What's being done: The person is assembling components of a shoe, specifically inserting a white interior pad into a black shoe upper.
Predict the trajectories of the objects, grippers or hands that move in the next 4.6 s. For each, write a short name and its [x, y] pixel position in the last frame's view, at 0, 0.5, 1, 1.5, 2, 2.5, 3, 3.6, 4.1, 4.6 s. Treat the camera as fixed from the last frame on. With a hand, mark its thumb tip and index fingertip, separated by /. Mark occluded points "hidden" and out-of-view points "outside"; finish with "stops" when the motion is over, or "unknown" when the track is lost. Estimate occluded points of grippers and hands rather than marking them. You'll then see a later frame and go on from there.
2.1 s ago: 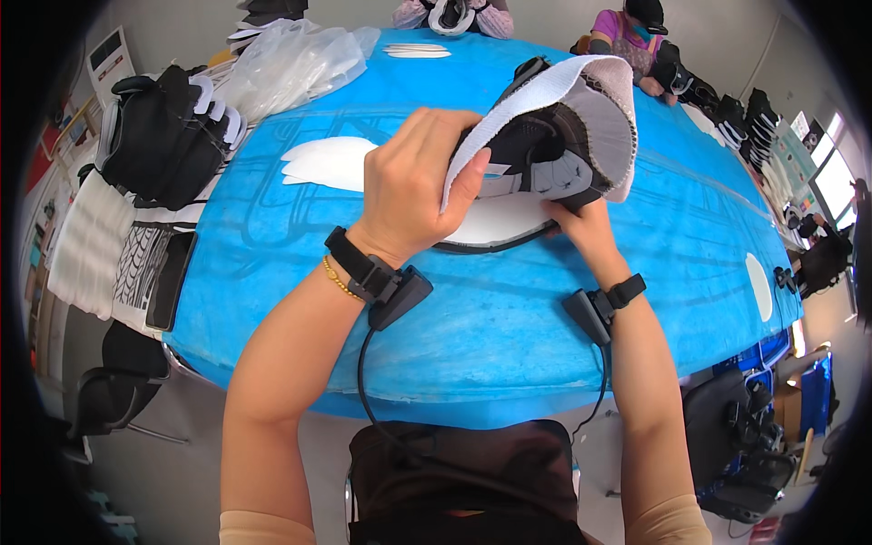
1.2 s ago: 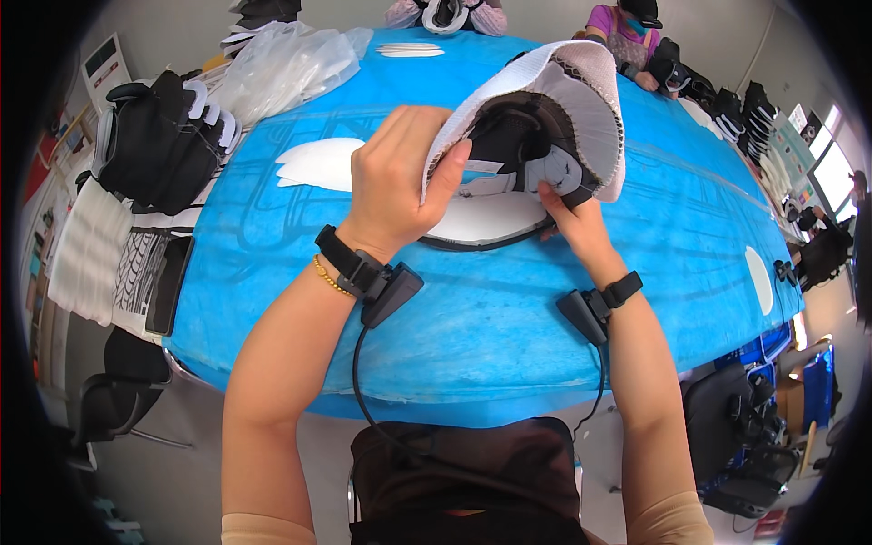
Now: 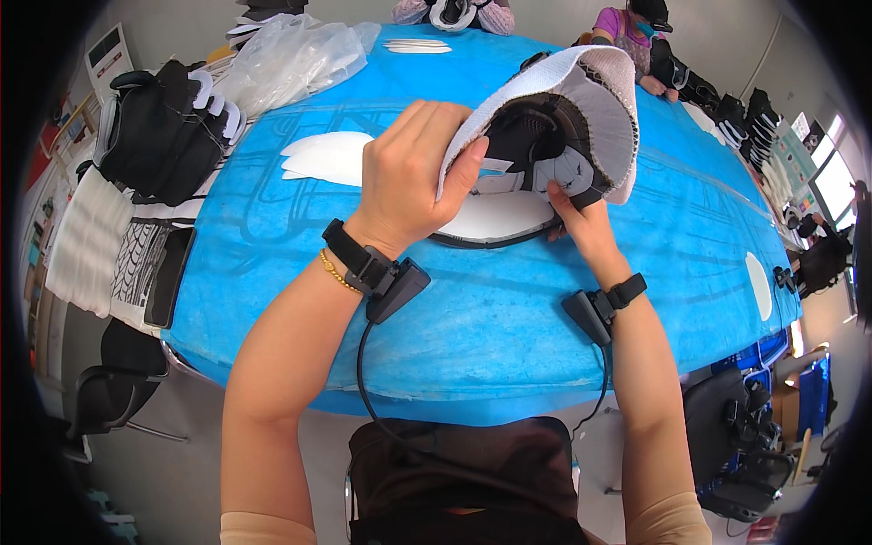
black shoe upper with white lining: [538, 144] [538, 144] [522, 133] [551, 126] [524, 147] [561, 171] [573, 175] [579, 176] [556, 161] [555, 149]
right hand: [550, 180]/[547, 179] [548, 181]/[545, 182] [538, 192]/[538, 195] [561, 174]/[555, 180] [547, 185]/[558, 204] [527, 208]/[517, 196] [551, 213]/[557, 192] [540, 217]/[548, 190] [556, 220]/[534, 201] [563, 207]/[546, 186]

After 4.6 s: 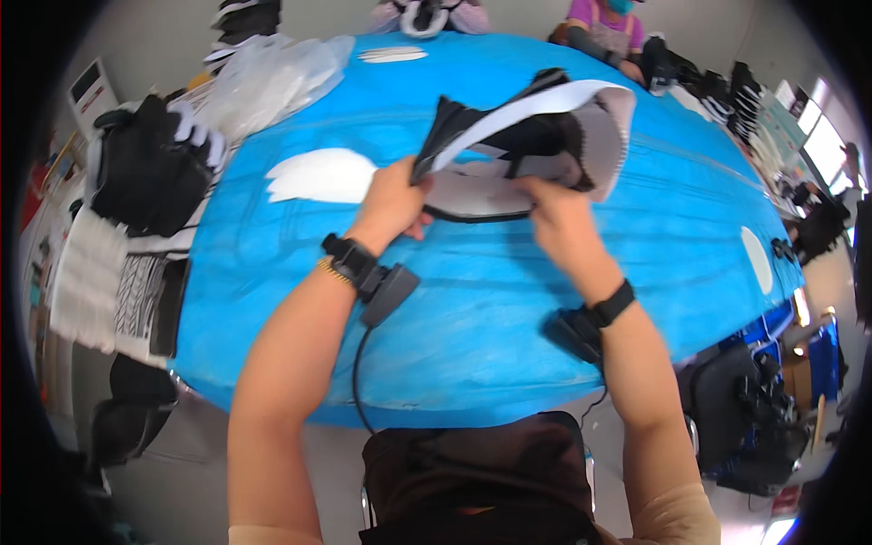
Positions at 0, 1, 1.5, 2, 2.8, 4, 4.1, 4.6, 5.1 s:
black shoe upper with white lining: [525, 144] [452, 126] [449, 131] [386, 111] [468, 179] [527, 172] [536, 181] [561, 189] [551, 183]
right hand: [539, 201]/[519, 182] [453, 208]/[456, 188] [453, 210]/[440, 214] [490, 172]/[493, 185] [481, 191]/[453, 233] [471, 206]/[441, 224] [479, 201]/[449, 233] [516, 203]/[506, 206] [516, 201]/[503, 218]

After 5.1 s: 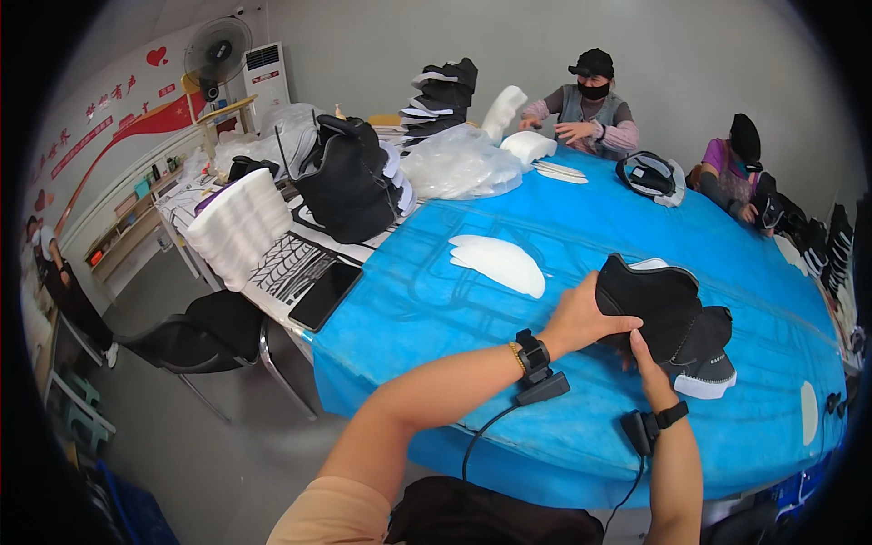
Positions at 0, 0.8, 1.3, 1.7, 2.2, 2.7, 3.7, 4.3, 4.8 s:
black shoe upper with white lining: [665, 322] [675, 315] [679, 308] [678, 310] [676, 321] [682, 327] [636, 270] [624, 276] [616, 276]
left hand: [637, 321]/[615, 275] [641, 313]/[615, 288] [651, 323]/[626, 297] [644, 325]/[639, 292] [644, 325]/[648, 302] [642, 331]/[645, 310] [598, 301]/[572, 270] [595, 315]/[596, 300] [595, 314]/[596, 295]
right hand: [638, 329]/[623, 340] [651, 336]/[644, 313] [646, 337]/[633, 323] [639, 346]/[624, 327] [614, 355]/[612, 325] [605, 353]/[606, 317] [587, 340]/[596, 302] [617, 331]/[619, 324] [609, 333]/[613, 330]

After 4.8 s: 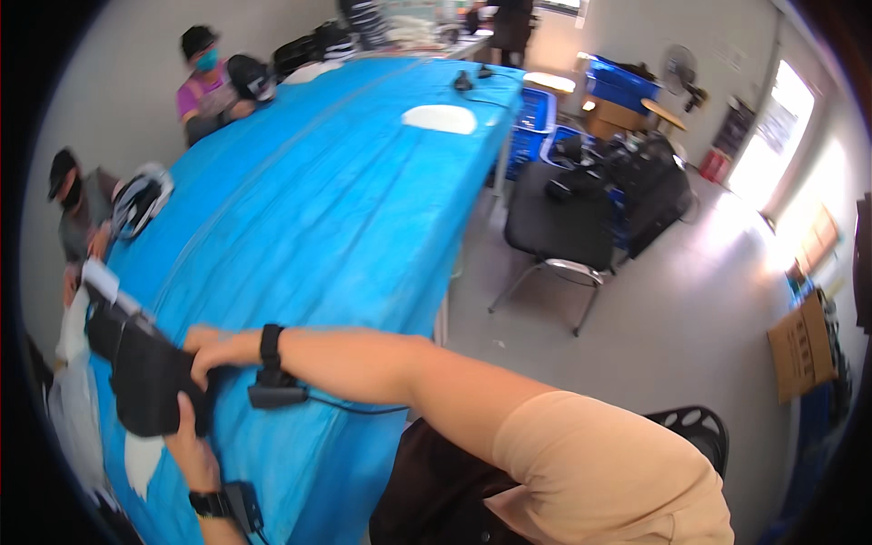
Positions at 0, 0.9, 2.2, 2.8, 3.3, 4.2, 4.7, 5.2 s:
black shoe upper with white lining: [147, 361] [175, 292] [159, 338] [152, 348] [155, 345] [152, 349] [155, 346] [158, 336]
left hand: [176, 401]/[167, 383] [251, 387]/[233, 380] [234, 397]/[217, 372] unknown
right hand: [198, 390]/[200, 379] [224, 244]/[215, 249] [188, 334]/[188, 325] [179, 350]/[182, 340] [179, 351]/[181, 347] [174, 356]/[176, 354] [181, 351]/[185, 338] [184, 343]/[187, 327]

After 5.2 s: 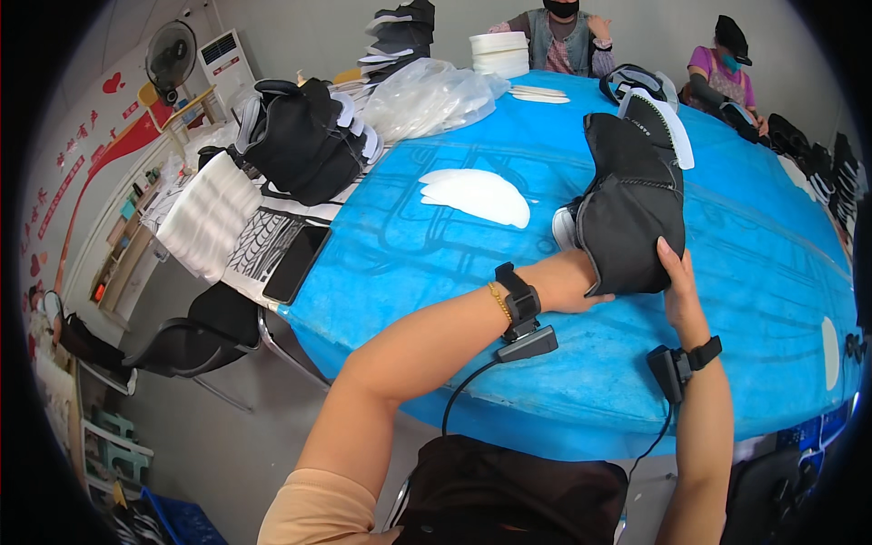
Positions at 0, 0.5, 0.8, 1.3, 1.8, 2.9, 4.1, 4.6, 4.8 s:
black shoe upper with white lining: [632, 196] [632, 198] [632, 197] [643, 200] [638, 198] [647, 199] [653, 205] [679, 210] [675, 211]
left hand: [608, 298]/[613, 268] [607, 295]/[615, 267] [607, 294]/[617, 271] [609, 290]/[613, 263] [636, 225]/[613, 212] [654, 232]/[651, 208] [629, 321]/[653, 301] [647, 275]/[645, 243] [593, 189]/[580, 183]
right hand: [661, 240]/[652, 226] [661, 238]/[653, 230] [662, 237]/[650, 228] [670, 234]/[659, 231] [668, 241]/[661, 223] [668, 239]/[667, 220] [718, 223]/[694, 221] [738, 236]/[716, 227] [723, 238]/[707, 228]

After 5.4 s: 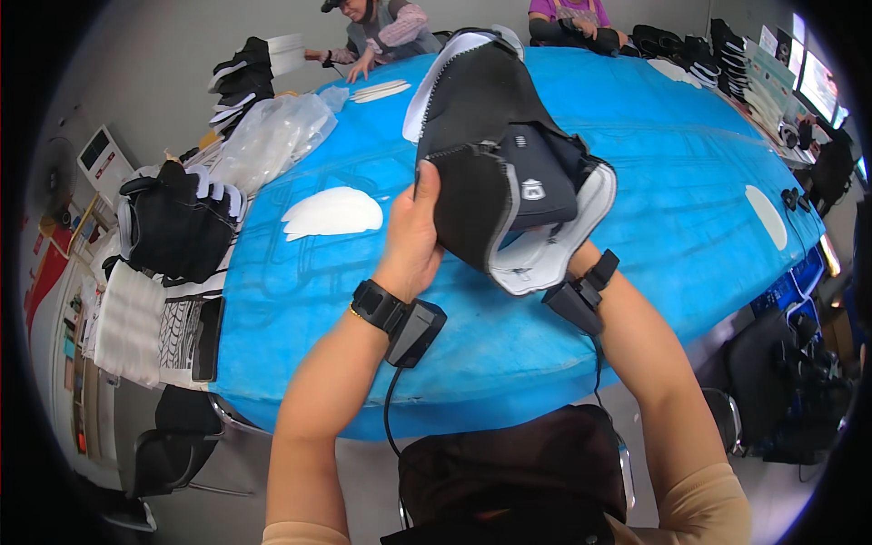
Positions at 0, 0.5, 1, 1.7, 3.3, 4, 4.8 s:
black shoe upper with white lining: [507, 166] [508, 185] [487, 172] [491, 156] [403, 157] [436, 150] [283, 308]
black shoe upper with white lining: hidden hidden hidden [716, 122] [730, 149] [680, 146] [537, 215]
left hand: [429, 156]/[467, 167] [438, 161]/[460, 208] [411, 174]/[422, 196] [447, 208]/[443, 164] [378, 193]/[373, 194] [396, 174]/[396, 171] [230, 315]/[179, 303]
right hand: [541, 183]/[524, 189] [517, 192]/[505, 198] [550, 158]/[548, 177] [541, 156]/[527, 187] [700, 163]/[698, 163] [664, 167]/[663, 179] [549, 277]/[550, 286]

